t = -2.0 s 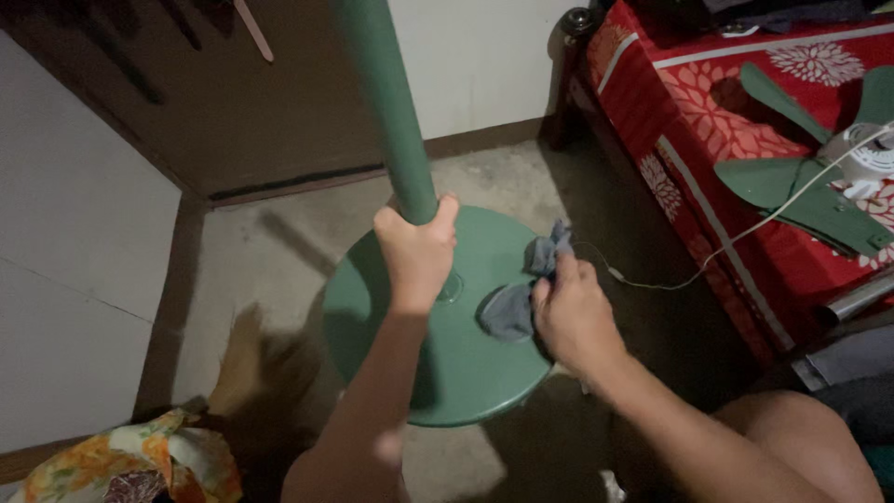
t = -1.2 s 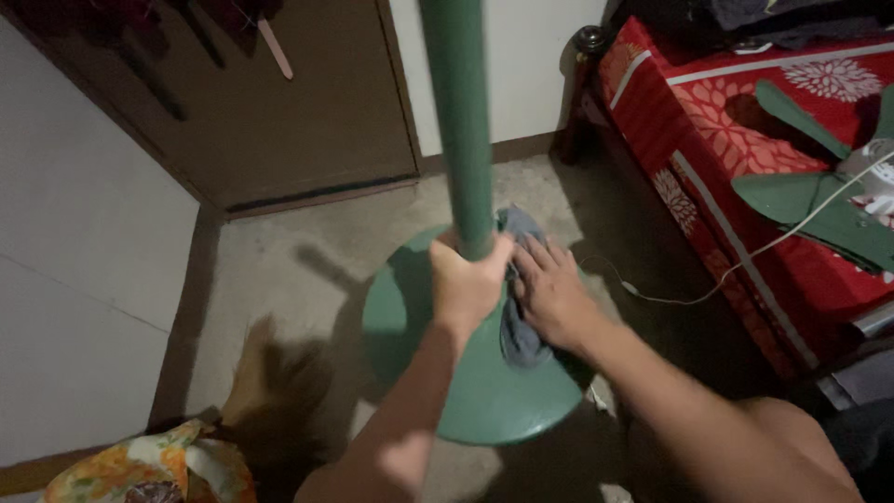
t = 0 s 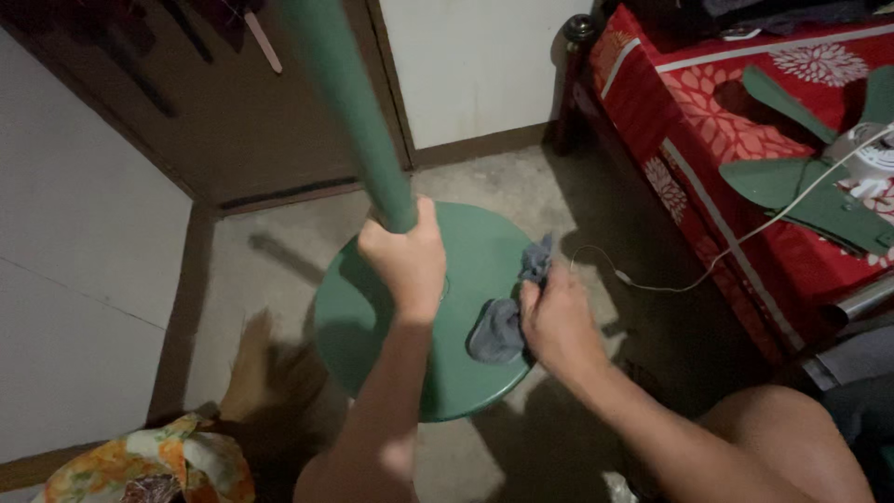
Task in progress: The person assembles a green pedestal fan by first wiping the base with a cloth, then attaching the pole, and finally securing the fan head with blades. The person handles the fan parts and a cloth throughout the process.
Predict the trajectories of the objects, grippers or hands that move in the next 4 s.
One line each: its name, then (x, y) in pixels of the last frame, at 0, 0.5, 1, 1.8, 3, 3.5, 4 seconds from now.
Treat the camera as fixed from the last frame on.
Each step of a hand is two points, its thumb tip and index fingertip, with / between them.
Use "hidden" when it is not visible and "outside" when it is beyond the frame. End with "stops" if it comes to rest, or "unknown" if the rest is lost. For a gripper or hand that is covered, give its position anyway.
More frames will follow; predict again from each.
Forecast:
green fan stand with round base: (441, 307) (457, 306) (471, 285) (489, 330) (505, 332) (509, 310) (532, 317)
blue-gray cloth: (508, 313) (485, 312) (473, 390) (525, 285) (504, 247) (417, 206) (484, 272)
left hand: (419, 196)/(413, 209) (443, 193)/(426, 215) (431, 210)/(431, 223) (504, 236)/(492, 246) (512, 245)/(499, 239) (490, 215)/(452, 196) (487, 243)/(489, 226)
right hand: (527, 284)/(551, 274) (483, 292)/(485, 249) (465, 376)/(456, 352) (534, 237)/(548, 241) (554, 200)/(517, 208) (473, 284)/(491, 229) (498, 260)/(506, 258)

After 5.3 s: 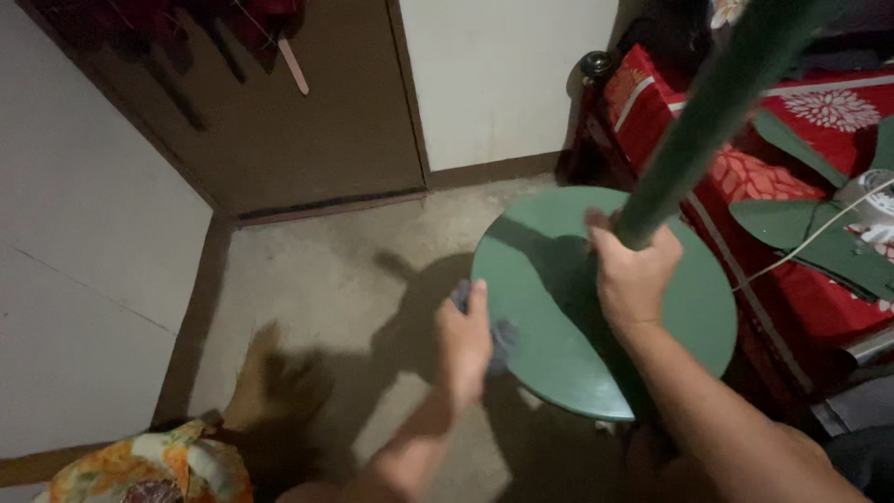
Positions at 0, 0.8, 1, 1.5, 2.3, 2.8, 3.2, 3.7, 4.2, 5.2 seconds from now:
green fan stand with round base: (587, 286) (576, 310) (577, 312) (546, 315) (549, 354) (555, 349) (559, 326) (558, 310) (595, 292) (587, 309)
blue-gray cloth: (492, 333) (471, 240) (493, 303) (559, 377) (469, 268) (473, 296) (486, 375) (545, 355) (497, 277) (482, 258)
left hand: (479, 284)/(483, 305) (494, 282)/(489, 256) (555, 338)/(547, 310) (620, 454)/(609, 457) (481, 290)/(481, 273) (518, 332)/(520, 321) (583, 406)/(579, 390) (621, 462)/(612, 455) (514, 319)/(510, 288) (475, 285)/(482, 274)
right hand: (591, 218)/(603, 223) (556, 242)/(559, 251) (559, 234)/(562, 246) (554, 232)/(552, 250) (520, 315)/(525, 307) (531, 287)/(534, 286) (549, 253)/(554, 263) (565, 236)/(566, 251) (612, 200)/(629, 208) (581, 219)/(591, 228)

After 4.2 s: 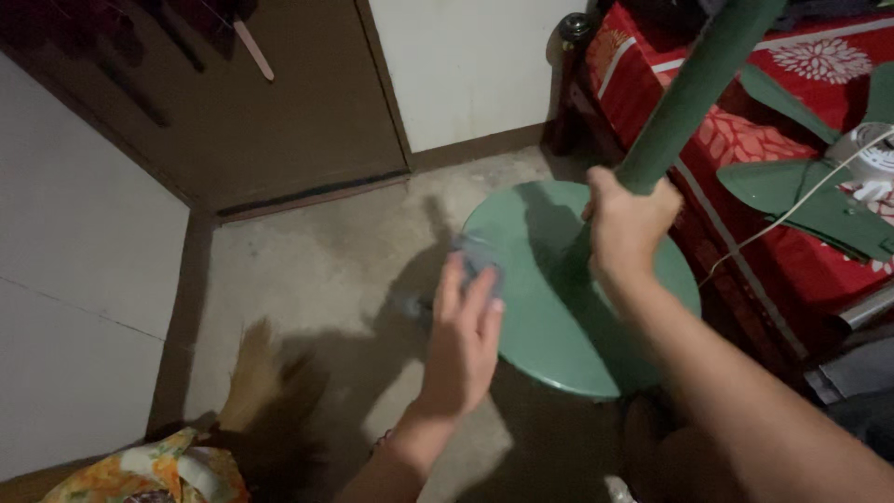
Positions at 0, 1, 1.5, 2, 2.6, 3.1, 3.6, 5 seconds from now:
green fan stand with round base: (576, 272) (567, 292) (580, 298) (544, 291) (580, 272) (512, 313) (511, 335) (512, 341)
blue-gray cloth: (475, 263) (462, 244) (491, 367) (509, 371) (411, 309) (394, 292) (406, 251) (445, 258)
left hand: (495, 305)/(489, 273) (456, 272)/(463, 261) (589, 387)/(591, 362) (600, 462)/(599, 451) (377, 282)/(378, 261) (370, 214)/(374, 220) (422, 225)/(416, 234) (459, 242)/(448, 245)
right hand: (589, 177)/(606, 184) (555, 199)/(566, 208) (566, 190)/(585, 192) (554, 194)/(563, 203) (587, 171)/(601, 181) (504, 293)/(506, 289) (503, 329)/(506, 319) (502, 339)/(506, 325)

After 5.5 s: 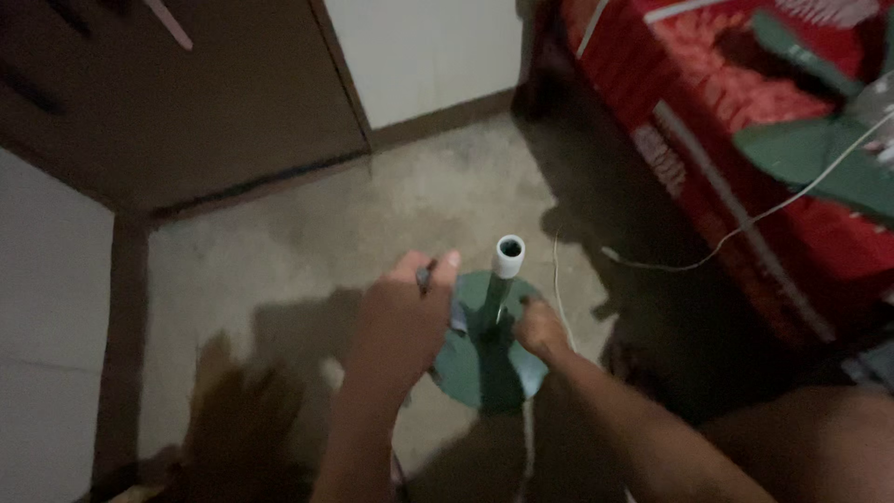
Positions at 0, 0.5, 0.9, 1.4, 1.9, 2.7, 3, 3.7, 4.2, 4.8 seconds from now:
blue-gray cloth: (450, 305) (501, 370) (507, 378) (481, 377) (448, 322) (468, 322) (466, 330) (476, 320) (483, 317) (484, 320)
chrome pole with white bracket: outside outside outside outside outside outside (545, 9) (562, 34) (561, 18) (577, 32)
left hand: (449, 256)/(444, 285) (516, 271)/(487, 305) (524, 295)/(495, 315) (495, 257)/(470, 300) (471, 285)/(454, 256) (484, 267)/(467, 232) (490, 268)/(477, 219) (498, 255)/(487, 235) (505, 269)/(491, 241) (510, 271)/(486, 254)
right hand: (517, 317)/(521, 298) (728, 161)/(719, 168) outside outside (679, 24)/outside (524, 91)/(540, 30) (497, 119)/(516, 65) (484, 146)/(498, 92) (486, 140)/(494, 90) (495, 143)/(508, 96)

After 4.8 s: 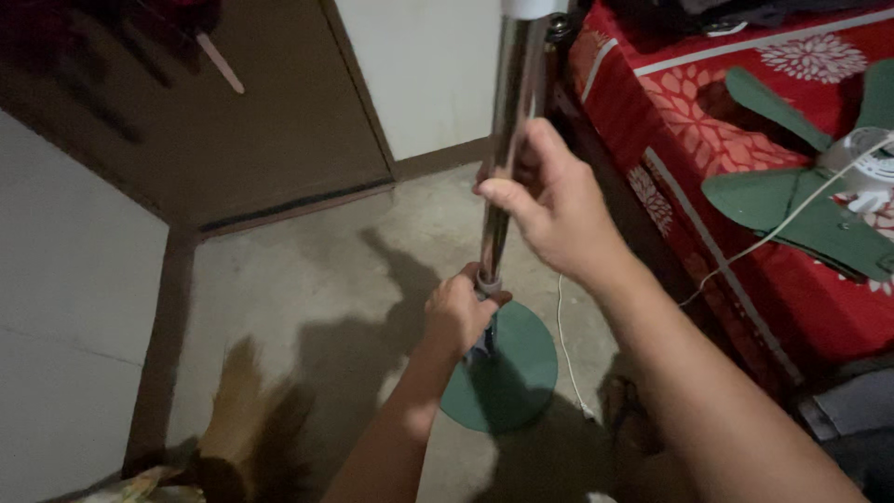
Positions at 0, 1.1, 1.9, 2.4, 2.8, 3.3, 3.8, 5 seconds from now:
green fan stand with round base: (493, 361) (494, 357) (492, 359) (493, 358) (494, 361) (495, 362) (495, 364) (479, 375)
blue-gray cloth: (482, 344) (480, 344) (481, 345) (482, 345) (487, 340) (487, 346) (493, 342) (452, 359)
chrome pole with white bracket: (510, 140) (497, 205) (496, 216) (496, 216) (495, 224) (496, 224) (495, 227) (451, 248)
left hand: (507, 298)/(486, 281) (505, 277)/(487, 263) (506, 268)/(483, 258) (506, 274)/(488, 266) (502, 276)/(483, 261) (505, 272)/(502, 259) (506, 277)/(492, 272) (464, 293)/(460, 285)
right hand: (485, 188)/(497, 147) (480, 269)/(491, 248) (488, 255)/(478, 225) (470, 261)/(496, 242) (463, 269)/(499, 236) (469, 258)/(500, 245) (462, 262)/(503, 245) (416, 276)/(462, 251)

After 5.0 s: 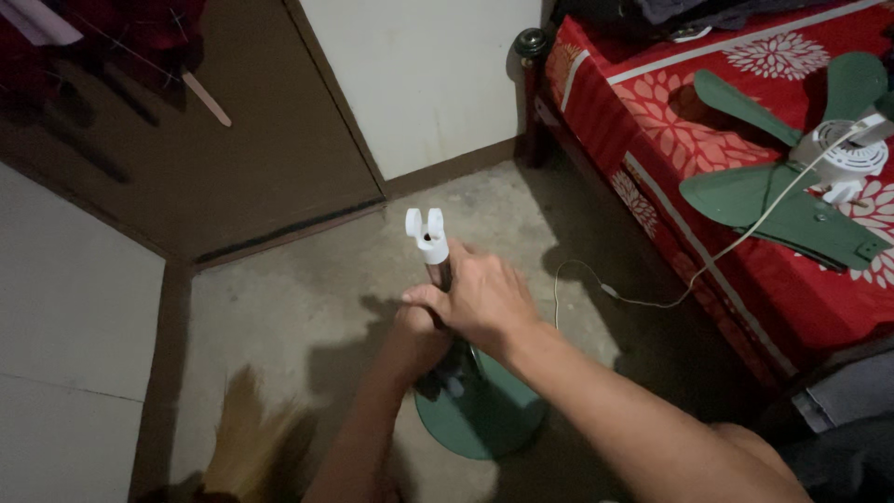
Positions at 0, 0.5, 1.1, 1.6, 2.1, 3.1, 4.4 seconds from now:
green fan stand with round base: (478, 388) (487, 376) (489, 381) (489, 380) (497, 381) (487, 378) (471, 378)
blue-gray cloth: (447, 374) (478, 362) (482, 365) (483, 364) (484, 355) (472, 351) (452, 338)
chrome pole with white bracket: (437, 265) (475, 237) (490, 228) (488, 231) (471, 238) (468, 256) (466, 244)
left hand: (456, 308)/(451, 300) (487, 293)/(474, 288) (513, 289)/(483, 272) (511, 283)/(486, 267) (490, 291)/(482, 276) (474, 297)/(472, 272) (473, 287)/(453, 275)
right hand: (405, 296)/(449, 267) (449, 264)/(477, 232) (479, 255)/(476, 227) (472, 262)/(476, 232) (438, 269)/(476, 216) (441, 287)/(477, 263) (466, 315)/(459, 288)

